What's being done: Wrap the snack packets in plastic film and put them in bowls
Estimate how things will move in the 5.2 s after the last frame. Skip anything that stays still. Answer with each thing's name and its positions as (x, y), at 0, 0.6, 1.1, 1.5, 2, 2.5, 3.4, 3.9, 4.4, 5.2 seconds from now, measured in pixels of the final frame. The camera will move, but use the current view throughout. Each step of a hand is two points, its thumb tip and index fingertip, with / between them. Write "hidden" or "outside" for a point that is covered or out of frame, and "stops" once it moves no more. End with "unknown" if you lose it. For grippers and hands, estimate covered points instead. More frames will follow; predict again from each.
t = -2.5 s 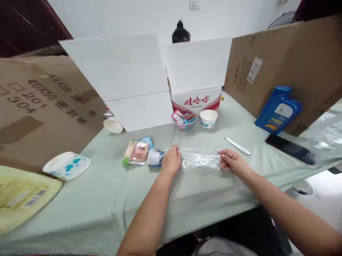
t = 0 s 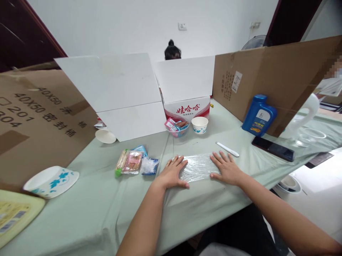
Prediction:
clear plastic film: (199, 168) (204, 168) (204, 166) (204, 167) (210, 170) (207, 174) (206, 168) (204, 167) (204, 166) (199, 163)
left hand: (188, 189)/(188, 161) (179, 183)/(182, 184) (178, 162)/(179, 164) (179, 160)/(178, 155) (188, 170)/(190, 166) (200, 197)/(213, 190) (203, 191)/(208, 180) (202, 180)/(203, 169) (200, 181)/(204, 176) (194, 173)/(202, 172)
right hand: (209, 175)/(209, 156) (230, 178)/(226, 179) (229, 160)/(227, 161) (224, 161)/(223, 156) (235, 185)/(230, 174) (219, 180)/(214, 182) (206, 157)/(206, 157) (206, 153)/(206, 155) (207, 153)/(207, 153) (200, 163)/(195, 157)

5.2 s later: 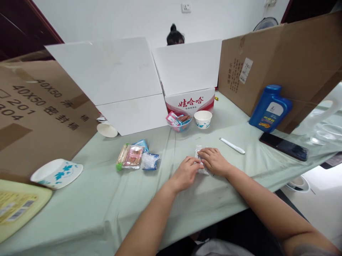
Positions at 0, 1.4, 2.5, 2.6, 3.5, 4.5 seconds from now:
clear plastic film: (201, 159) (195, 156) (199, 125) (201, 110) hidden hidden
dark blue snack packet: (151, 162) (151, 162) (151, 162) (151, 162) (156, 161) (190, 158)
white utility knife: (232, 146) (232, 146) (232, 146) (232, 146) (232, 146) (220, 144)
left hand: (195, 170)/(204, 169) (188, 166)/(197, 158) (192, 165)/(194, 164) (193, 166)/(194, 165) (196, 169)/(197, 159) (189, 164)/(192, 151)
right hand: (202, 160)/(197, 153) (197, 151)/(198, 151) (203, 127)/(199, 127) (203, 114)/(200, 113) (160, 160)/(159, 153) (220, 144)/(218, 141)

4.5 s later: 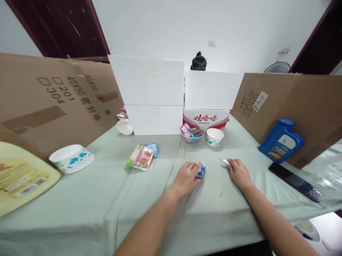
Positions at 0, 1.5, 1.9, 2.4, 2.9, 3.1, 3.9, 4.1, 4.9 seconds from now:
clear plastic film: hidden (196, 169) (197, 168) (205, 167) (201, 199) (198, 199) (202, 186) (206, 184) (203, 182)
dark blue snack packet: (200, 172) (198, 172) (198, 172) (202, 171) (200, 170) (199, 171) (198, 173) (204, 164) (188, 132)
white utility knife: (230, 164) (244, 179) stops
left hand: (197, 178)/(202, 166) (192, 169)/(194, 159) (189, 167)/(191, 167) (195, 172)/(197, 174) (205, 193)/(204, 193) (193, 177)/(196, 167) (193, 194)/(190, 166) stops
right hand: (229, 164)/(227, 161) (197, 178)/(196, 166) (203, 169)/(205, 162) (218, 162)/(217, 159) (208, 182)/(203, 182) (205, 172)/(206, 175) (206, 180)/(192, 170) (211, 166)/(201, 159) (192, 149)/(190, 147)

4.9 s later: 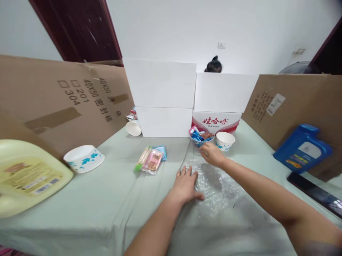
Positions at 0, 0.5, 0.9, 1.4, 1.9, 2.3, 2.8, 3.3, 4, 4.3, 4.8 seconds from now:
clear plastic film: (215, 191) (217, 198) (226, 191) (218, 192) (212, 187) (211, 185) (206, 184) (207, 184) (205, 179) (201, 175) (205, 174)
left hand: (204, 201)/(198, 172) (198, 189)/(193, 171) (210, 236)/(217, 197) (200, 189)/(196, 190) (192, 179)/(194, 171) (187, 178)/(188, 168) (183, 187)/(184, 176) (193, 175)/(194, 168) (195, 192)/(194, 175) (179, 170)/(174, 173) (188, 176)/(189, 173)
right hand: (202, 154)/(199, 151) (242, 234)/(233, 221) (246, 200)/(240, 194) (243, 197)/(236, 199) (233, 185)/(233, 189) (234, 181)/(234, 172) (227, 176)/(229, 171) (225, 177)/(225, 169) (210, 188)/(208, 169) (213, 182)/(212, 166) unknown

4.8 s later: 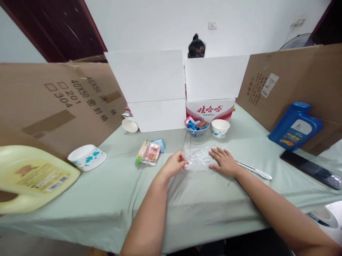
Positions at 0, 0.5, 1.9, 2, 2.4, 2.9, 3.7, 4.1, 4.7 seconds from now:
clear plastic film: (200, 159) (197, 161) (209, 165) (210, 167) (210, 168) (208, 168) (214, 172) (214, 177) (212, 166)
left hand: (185, 163)/(185, 160) (174, 164)/(174, 159) (182, 175)/(187, 177) (183, 174)/(186, 175) (184, 163)/(187, 163) (184, 162)/(183, 162) (192, 167)/(194, 160) (205, 174)/(207, 171) (207, 185)/(217, 181)

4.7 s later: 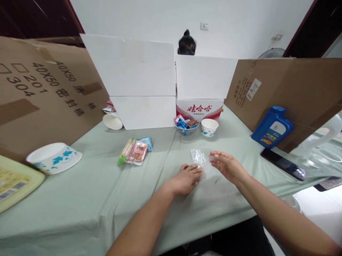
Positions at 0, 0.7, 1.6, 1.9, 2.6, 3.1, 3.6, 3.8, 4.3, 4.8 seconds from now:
clear plastic film: (201, 164) (197, 162) (200, 163) (200, 161) (200, 159) (198, 157) (202, 128) hidden hidden hidden
pink snack packet in film: (137, 152) (137, 152) (137, 152) (137, 152) (137, 152) (137, 152) (137, 152) (137, 152) (137, 154) (192, 157)
left hand: (195, 184)/(205, 179) (196, 184)/(206, 175) (191, 169)/(198, 167) (189, 170)/(198, 168) (190, 172)/(198, 167) (190, 167)/(192, 165) (193, 172)/(193, 168) (194, 173)/(193, 168) unknown
right hand: (213, 155)/(212, 154) (197, 157)/(192, 153) (203, 180)/(197, 177) (205, 172)/(199, 172) (206, 148)/(203, 146) (199, 155)/(194, 157) (196, 128)/(205, 129) (196, 120)/(201, 123) (141, 155)/(139, 143) (202, 156)/(196, 155)

